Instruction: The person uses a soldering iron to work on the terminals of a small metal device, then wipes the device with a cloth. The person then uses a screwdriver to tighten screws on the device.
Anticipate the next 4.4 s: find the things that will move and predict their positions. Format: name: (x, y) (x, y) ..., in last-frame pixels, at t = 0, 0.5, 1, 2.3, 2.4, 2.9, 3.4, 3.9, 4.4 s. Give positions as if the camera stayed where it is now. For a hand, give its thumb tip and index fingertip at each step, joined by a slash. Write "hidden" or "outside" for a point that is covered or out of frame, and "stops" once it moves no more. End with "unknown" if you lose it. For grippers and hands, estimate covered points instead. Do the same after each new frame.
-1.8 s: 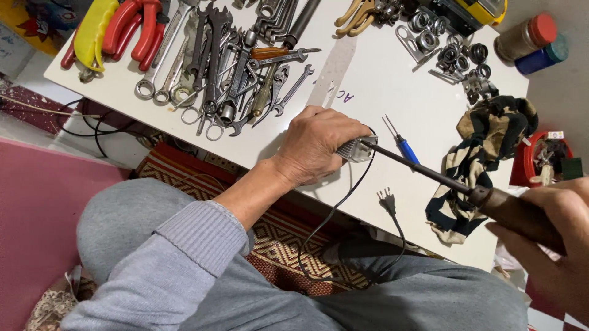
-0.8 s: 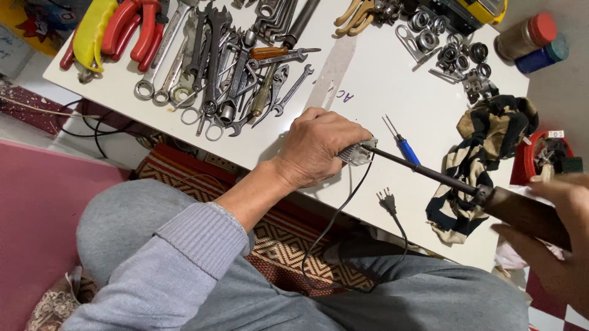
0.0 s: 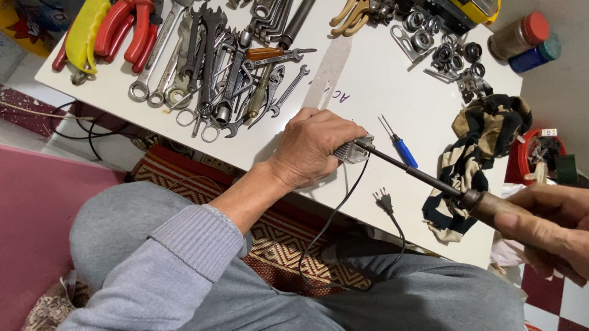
left hand: (328, 152)/(364, 133) (329, 155)/(365, 132) (338, 150)/(369, 135) (335, 148)/(365, 130) (335, 149)/(367, 136) (330, 152)/(368, 136) (329, 146)/(366, 131) (332, 146)/(366, 132) (338, 144)/(366, 133)
right hand: (499, 218)/(492, 216) (501, 221)/(496, 219) (494, 239)/(505, 213) (496, 221)/(484, 195) (485, 255)/(507, 185) (494, 234)/(501, 169) (498, 223)/(493, 186) (499, 218)/(492, 205) (495, 228)/(490, 212)

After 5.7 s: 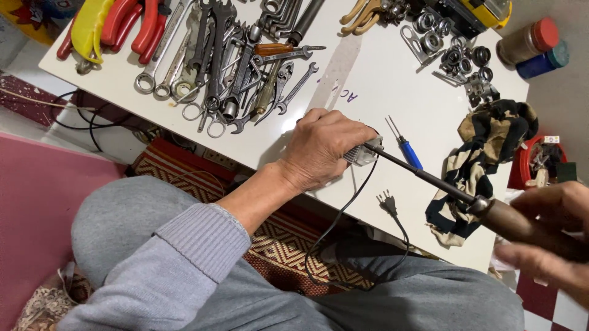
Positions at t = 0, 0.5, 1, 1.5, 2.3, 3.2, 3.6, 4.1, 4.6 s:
silver metal signal amplifier with power cord: (360, 153) (358, 152) (356, 149) (359, 159) (366, 153) (398, 146) (426, 151) (444, 163) (455, 154)
long screwdriver with wooden handle: (477, 204) (475, 201) (477, 198) (476, 209) (494, 205) (442, 161) (454, 167) stops
left hand: (339, 150)/(374, 138) (338, 149)/(375, 135) (339, 147)/(375, 130) (343, 146)/(375, 142) (374, 150)/(381, 138) (426, 129)/(404, 103) (458, 127)/(428, 111) (462, 126)/(429, 125) (468, 105)/(437, 120)
right hand: (497, 258)/(517, 205) (510, 240)/(511, 196) (507, 237)/(515, 185) (497, 249)/(515, 204) (505, 237)/(519, 192) (437, 181)/(454, 162) (454, 176)/(464, 164) (461, 188)/(450, 163) (470, 179)/(454, 158)

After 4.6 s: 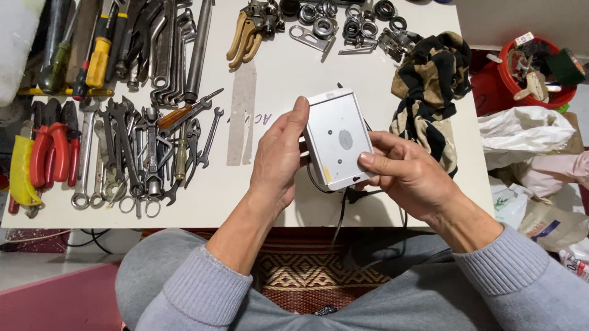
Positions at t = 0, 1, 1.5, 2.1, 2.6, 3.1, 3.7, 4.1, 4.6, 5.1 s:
silver metal signal amplifier with power cord: (337, 139) (314, 138) (316, 140) (306, 135) (308, 135) (317, 149) (317, 113) (306, 138) (312, 117) (310, 134)
black and cream striped cloth: (425, 131) (425, 131) (425, 131) (417, 149) (474, 111) (343, 114) (315, 161) (331, 157) (311, 179) (392, 102)
left hand: (303, 98)/(313, 113) (279, 103)/(331, 107) (280, 103)/(336, 104) (269, 105)/(318, 101) (269, 101)/(322, 102) (299, 93)/(345, 104) (288, 97)/(330, 107) (289, 97)/(336, 115) (292, 103)/(339, 113) (270, 94)/(323, 105)
right hand: (359, 156)/(348, 138) (344, 171)/(366, 126) (353, 174)/(351, 120) (421, 153)/(443, 115) (490, 103)/(504, 112) (338, 133)/(349, 85) (321, 180)/(305, 142) (333, 159)/(323, 131) (318, 187)/(306, 164) (409, 86)/(412, 66)

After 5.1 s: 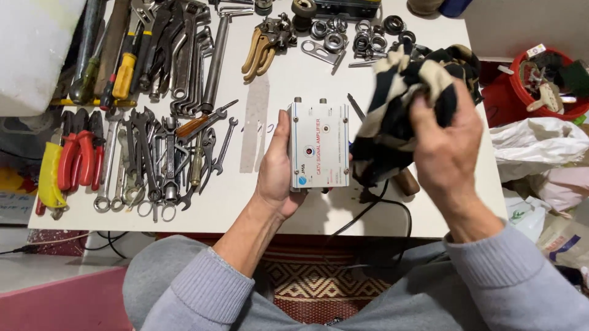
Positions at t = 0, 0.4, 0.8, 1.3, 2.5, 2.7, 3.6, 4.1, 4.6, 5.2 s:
silver metal signal amplifier with power cord: (319, 145) (325, 163) (328, 152) (310, 151) (319, 132) (302, 124) (300, 126) (305, 127) (294, 126) (291, 134)
black and cream striped cloth: (400, 115) (338, 122) (367, 110) (347, 149) (366, 140) (360, 127) (368, 151) (352, 151) (339, 147) (342, 153)
left hand: (283, 108)/(332, 118) (298, 120)/(342, 118) (292, 119)/(343, 126) (297, 124)/(315, 130) (309, 121)/(315, 132) (299, 115)/(304, 127) (296, 119)/(297, 131) (318, 129)/(296, 126) (303, 118)/(304, 127) (274, 113)/(281, 118)
right hand: (415, 100)/(417, 81) (340, 144)/(330, 121) (374, 100)/(374, 81) (342, 156)/(348, 134) (379, 110)/(377, 118) (366, 135)/(376, 119) (376, 128)/(383, 118) (350, 141)/(360, 123) (336, 160)/(349, 125) (347, 155)/(354, 128)

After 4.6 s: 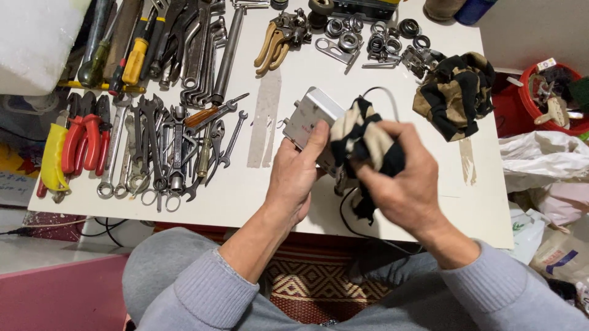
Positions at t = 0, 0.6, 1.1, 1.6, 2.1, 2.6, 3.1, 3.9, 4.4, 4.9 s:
silver metal signal amplifier with power cord: (317, 124) (312, 132) (318, 142) (322, 154) (325, 154) (320, 158) (326, 147) (336, 131) (324, 148) (313, 138)
black and cream striped cloth: (364, 149) (368, 156) (346, 169) (352, 160) (362, 167) (351, 160) (357, 170) (328, 173) (346, 175) (386, 165)
left hand: (328, 117)/(325, 126) (299, 109)/(301, 115) (301, 107)/(331, 111) (318, 121)/(352, 131) (305, 119)/(336, 119) (314, 124)/(346, 124) (301, 118)/(337, 117) (309, 123)/(325, 148) (299, 118)/(337, 122) (279, 110)/(330, 111)
right hand: (355, 163)/(373, 128) (369, 158)/(379, 131) (349, 170)/(345, 147) (357, 148)/(356, 113) (362, 145)/(366, 126) (360, 160)/(353, 132) (360, 165)/(359, 138) (334, 182)/(324, 161) (348, 177)/(343, 158) (403, 150)/(401, 120)

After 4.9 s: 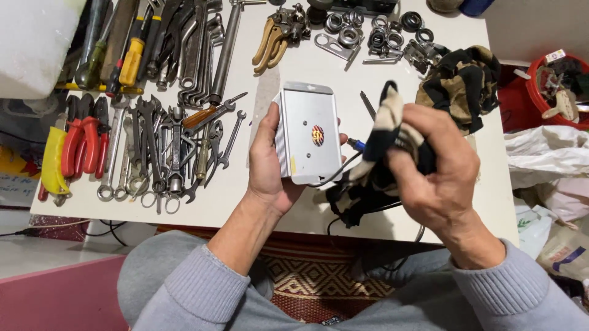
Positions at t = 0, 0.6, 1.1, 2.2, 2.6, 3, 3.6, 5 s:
silver metal signal amplifier with power cord: (308, 134) (303, 127) (278, 113) (297, 120) (297, 120) (293, 122) (309, 124) (331, 122)
black and cream striped cloth: (382, 161) (357, 178) (375, 173) (352, 170) (342, 165) (343, 169) (346, 165) (359, 180)
left hand: (272, 106)/(325, 106) (266, 102)/(299, 91) (251, 92)/(273, 95) (277, 92)/(299, 109) (287, 98)/(290, 98) (285, 105)/(281, 109) (301, 110)/(286, 111) (325, 136)/(290, 118)
right hand: (399, 146)/(397, 114) (372, 161)/(363, 137) (394, 152)/(382, 121) (368, 169)/(364, 130) (352, 164)/(350, 138) (351, 162)/(344, 146) (344, 163)/(344, 129) (352, 160)/(362, 140)

